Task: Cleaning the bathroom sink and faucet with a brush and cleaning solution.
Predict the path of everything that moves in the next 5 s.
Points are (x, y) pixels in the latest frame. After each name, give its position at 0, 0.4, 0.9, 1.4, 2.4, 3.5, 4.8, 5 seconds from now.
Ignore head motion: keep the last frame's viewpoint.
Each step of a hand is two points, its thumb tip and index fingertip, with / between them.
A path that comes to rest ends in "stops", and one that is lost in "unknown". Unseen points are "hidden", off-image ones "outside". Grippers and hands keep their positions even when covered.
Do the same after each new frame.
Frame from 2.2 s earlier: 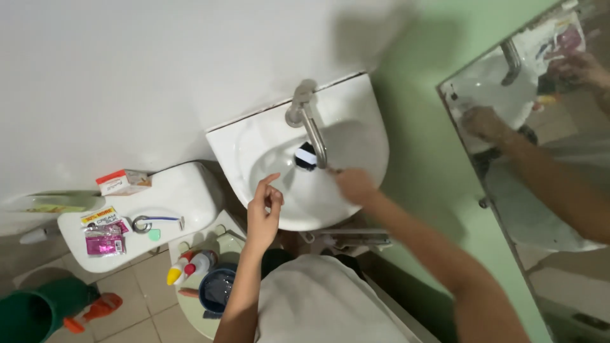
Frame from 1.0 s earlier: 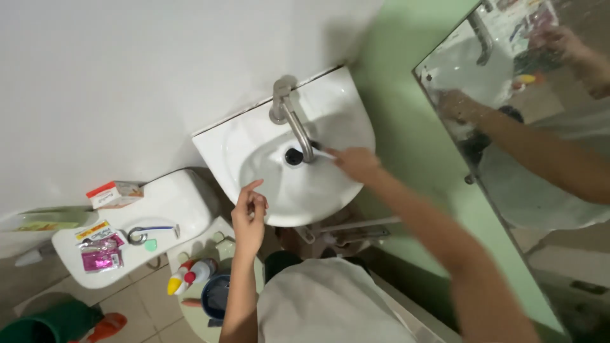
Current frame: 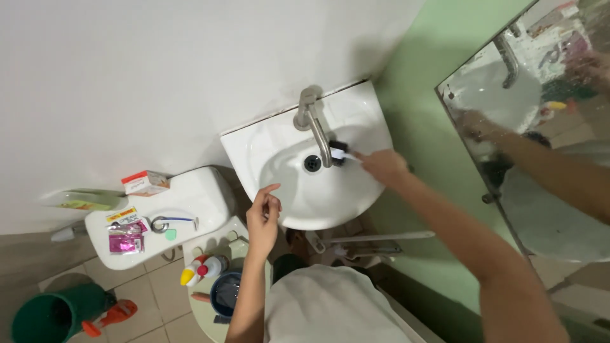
white scrub brush with black bristles: (351, 156) (344, 164) (323, 182) (327, 189) (279, 276) (204, 317) (199, 302) (199, 302)
yellow bottle cap: (186, 276) (186, 276) (186, 276) (186, 276) (186, 276) (186, 276) (187, 263) (181, 265)
left hand: (274, 199)/(278, 187) (277, 201)/(280, 189) (261, 201)/(266, 190) (257, 206)/(261, 196) (209, 339)/(209, 326) outside (193, 270)/(185, 258) (186, 266)/(178, 256)
right hand: (344, 187)/(338, 177) (361, 171)/(364, 168) (333, 195)/(334, 197) (334, 199)/(327, 196) (298, 302)/(294, 283) (230, 332)/(224, 316) outside/(216, 334) outside

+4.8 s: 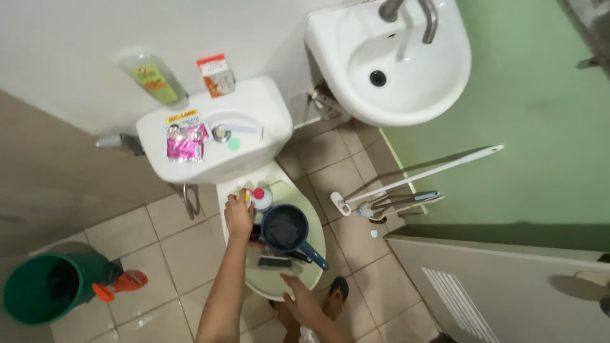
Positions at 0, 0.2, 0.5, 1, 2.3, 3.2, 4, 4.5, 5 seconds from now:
white cleaner bottle with red and yellow label: (245, 199) (242, 196) (218, 186) (355, 251) (446, 108) (411, 72) (405, 38) (408, 28) (413, 20)
yellow bottle cap: (246, 196) (241, 195) (210, 203) (371, 242) (459, 25) (339, 45) (347, 80) (361, 81) (361, 83)
left hand: (252, 204)/(244, 188) (247, 196)/(238, 185) (215, 208)/(205, 192) (374, 258)/(378, 228) (463, 26)/outside (355, 42)/(341, 32) (361, 76)/(349, 69) (377, 79)/(364, 70) (378, 81)/(366, 72)
right hand: (284, 294)/(282, 275) (297, 302)/(292, 283) (305, 279)/(302, 262) (358, 263)/(363, 229) (466, 88)/(468, 68) (421, 48)/(430, 24) (410, 22)/(414, 1) (408, 6)/outside outside

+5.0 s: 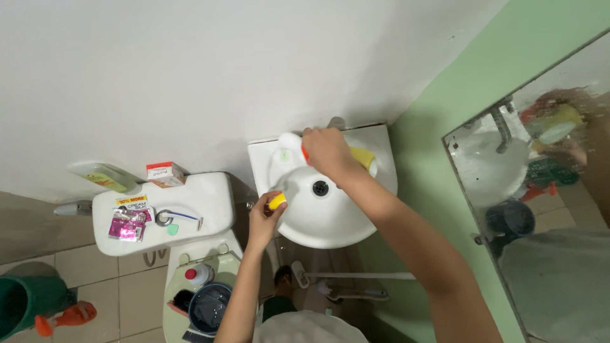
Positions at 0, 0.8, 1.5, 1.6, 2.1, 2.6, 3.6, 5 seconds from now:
white cleaner bottle with red and yellow label: (329, 154) (407, 148) (410, 152) (411, 152) (403, 147) (388, 147) (352, 195) (351, 253)
yellow bottle cap: (276, 201) (304, 192) (312, 194) (312, 194) (309, 194) (305, 195) (281, 220) (280, 257)
left hand: (286, 204)/(280, 193) (313, 197)/(309, 185) (322, 199)/(317, 187) (320, 198)/(317, 188) (318, 198)/(314, 187) (315, 199)/(311, 188) (290, 222)/(282, 210) (289, 261)/(283, 247)
right hand: (314, 153)/(313, 145) (392, 148)/(407, 132) (401, 145)/(402, 140) (401, 146)/(402, 142) (394, 139)/(395, 134) (381, 144)/(380, 138) (341, 188)/(355, 170) (339, 255)/(348, 240)

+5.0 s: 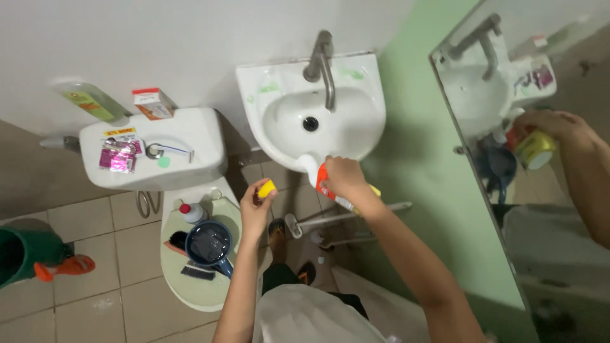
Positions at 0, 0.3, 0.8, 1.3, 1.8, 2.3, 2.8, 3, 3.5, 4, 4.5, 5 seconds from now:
white cleaner bottle with red and yellow label: (335, 182) (363, 185) (385, 177) (390, 160) (389, 126) (382, 91) (357, 167) (348, 200) (292, 258) (164, 265) (134, 248) (160, 232)
yellow bottle cap: (266, 189) (290, 192) (311, 172) (321, 152) (316, 141) (304, 140) (317, 142) (317, 174) (265, 233) (107, 280) (99, 252) (139, 233)
left hand: (275, 191)/(268, 180) (296, 194)/(291, 183) (315, 178)/(312, 166) (323, 162)/(322, 150) (320, 151)/(319, 140) (308, 150)/(306, 139) (319, 150)/(315, 134) (321, 180)/(318, 161) (252, 248)/(250, 233) (137, 274)/(141, 256) (119, 254)/(122, 237) (150, 239)/(156, 224)
right hand: (324, 185)/(332, 170) (351, 183)/(360, 170) (375, 175)/(384, 168) (382, 157)/(389, 152) (383, 123)/(387, 119) (375, 87)/(380, 83) (361, 158)/(372, 146) (345, 204)/(356, 183) (291, 260)/(293, 236) (175, 265)/(178, 242) (134, 254)/(138, 234) (169, 234)/(170, 223)

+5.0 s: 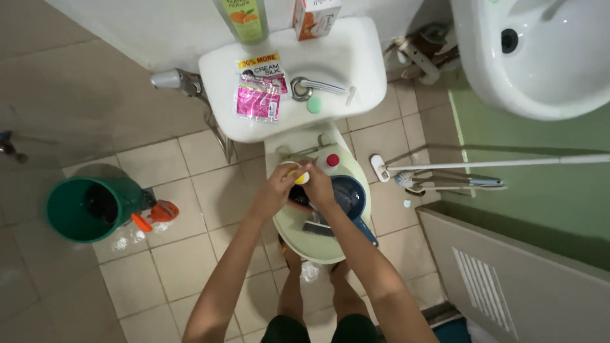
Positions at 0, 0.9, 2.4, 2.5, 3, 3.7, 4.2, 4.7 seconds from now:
white scrub brush with black bristles: (299, 196) (299, 196) (283, 234) (284, 245) (524, 231) (548, 29) (571, 57) (564, 43)
yellow bottle cap: (300, 177) (299, 165) stops
left hand: (290, 184)/(307, 165) (285, 193)/(277, 173) (277, 260)/(280, 254) (278, 265)/(279, 257) (416, 269)/(423, 257) (469, 139)/(473, 126) (454, 104)/(456, 92) (511, 83)/(514, 74)
right hand: (298, 177)/(301, 163) (325, 216)/(334, 199) (323, 252)/(320, 241) (325, 264)/(319, 254) (546, 304)/(546, 278) (605, 78)/(600, 37) (607, 71)/(592, 49) (609, 57)/(591, 39)

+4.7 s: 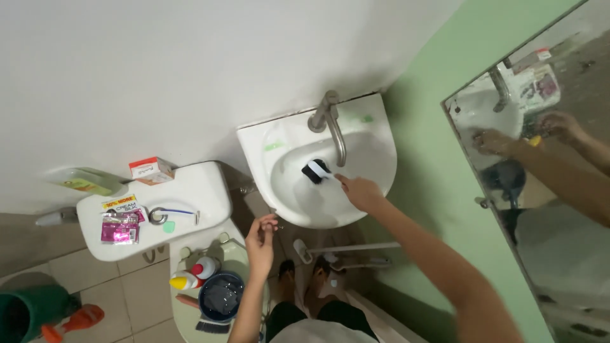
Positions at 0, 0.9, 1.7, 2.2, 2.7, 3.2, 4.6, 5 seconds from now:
white scrub brush with black bristles: (331, 176) (334, 175) (348, 166) (317, 188) (314, 192) (343, 189) (333, 179) (333, 182)
left hand: (269, 222)/(273, 215) (319, 216)/(322, 210) (302, 201)/(305, 194) (284, 203)/(288, 197) (287, 211)/(291, 204) (294, 212)/(298, 207) (299, 202)/(304, 197) (306, 191)/(310, 185)
right hand: (346, 186)/(339, 175) (348, 188)/(343, 179) (335, 189)/(337, 189) (327, 203)/(325, 194) (337, 204)/(340, 204) (352, 196)/(343, 188) (342, 192)/(335, 179) (345, 191)/(333, 181)

